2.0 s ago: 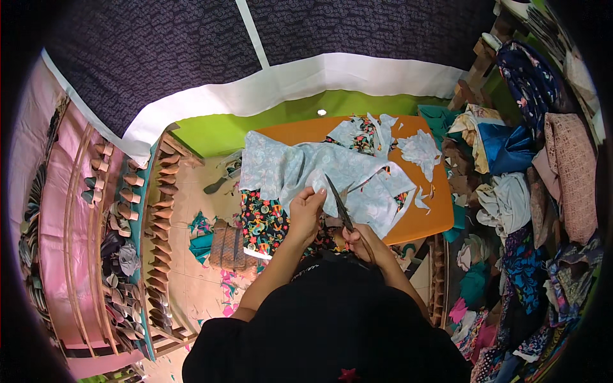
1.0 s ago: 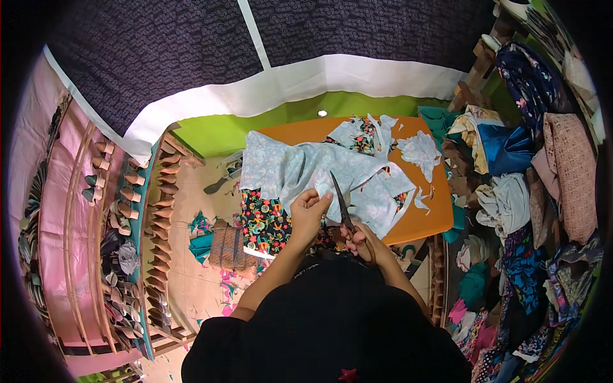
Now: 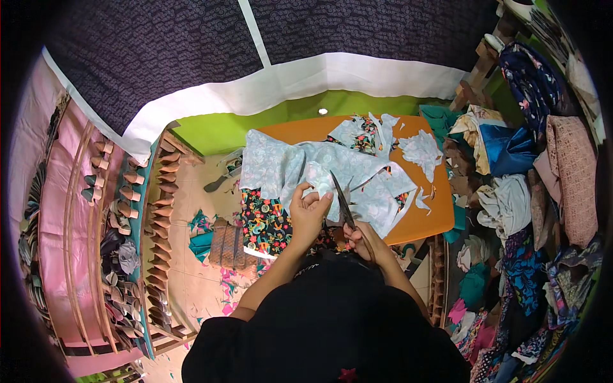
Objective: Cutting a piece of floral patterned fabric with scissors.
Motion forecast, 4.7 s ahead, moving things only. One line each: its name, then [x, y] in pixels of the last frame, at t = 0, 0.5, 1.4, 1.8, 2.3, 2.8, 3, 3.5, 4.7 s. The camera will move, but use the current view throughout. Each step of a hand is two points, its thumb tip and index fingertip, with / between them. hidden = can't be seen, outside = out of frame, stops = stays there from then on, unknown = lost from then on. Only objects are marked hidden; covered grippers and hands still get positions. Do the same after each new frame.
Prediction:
right hand: [357, 234]/[350, 234] [360, 240]/[346, 236] [359, 240]/[346, 234] [356, 238]/[348, 234] [354, 241]/[352, 234] [343, 235]/[348, 235] [341, 239]/[347, 235] [358, 238]/[346, 237] [343, 235]/[350, 239]

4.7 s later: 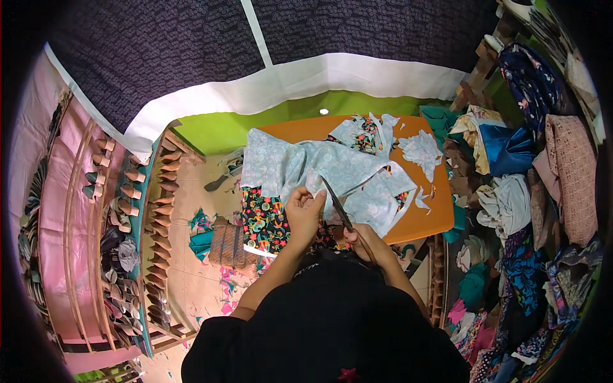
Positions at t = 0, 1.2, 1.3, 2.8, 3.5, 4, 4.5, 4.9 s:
right hand: [343, 233]/[350, 237] [348, 234]/[352, 237] [348, 235]/[352, 237] [358, 234]/[345, 233] [344, 230]/[350, 235] [357, 237]/[346, 234] [346, 233]/[351, 234] [348, 234]/[352, 235]

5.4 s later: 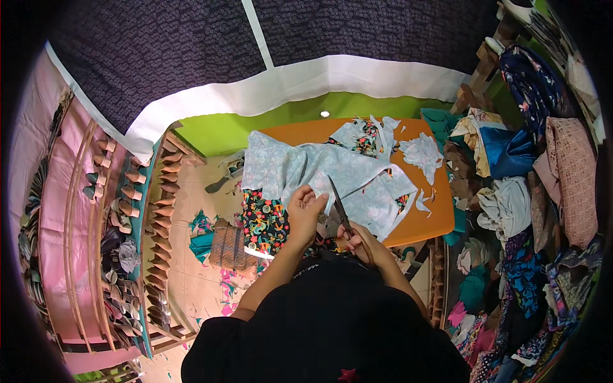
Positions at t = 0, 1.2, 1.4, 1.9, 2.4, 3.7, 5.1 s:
left hand: [325, 194]/[318, 188] [332, 198]/[326, 199] [331, 198]/[324, 200] [330, 198]/[320, 201] [331, 198]/[321, 201] [331, 195]/[327, 198] [329, 195]/[321, 207]

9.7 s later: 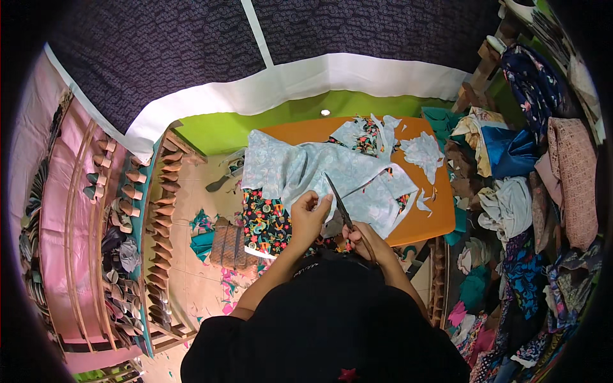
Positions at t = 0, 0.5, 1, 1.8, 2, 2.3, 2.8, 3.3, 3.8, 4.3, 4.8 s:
left hand: [329, 196]/[319, 209] [329, 199]/[320, 209] [331, 204]/[324, 212] [332, 207]/[321, 216] [331, 208]/[321, 215] [323, 196]/[324, 198] [325, 199]/[323, 195] [329, 201]/[324, 205] [331, 202]/[329, 199] stops

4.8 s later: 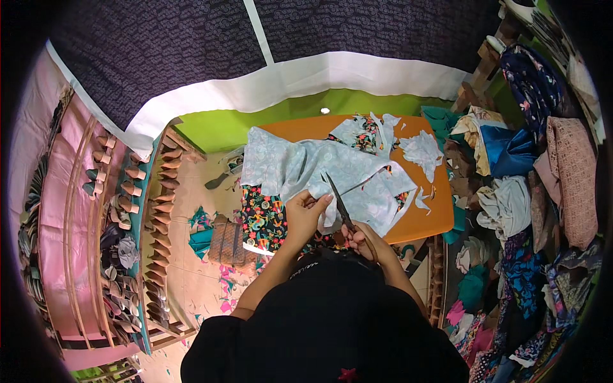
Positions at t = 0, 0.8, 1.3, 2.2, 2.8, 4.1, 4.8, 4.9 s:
right hand: [360, 238]/[351, 236] [354, 237]/[355, 237] [358, 237]/[355, 240] [350, 236]/[351, 240] stops

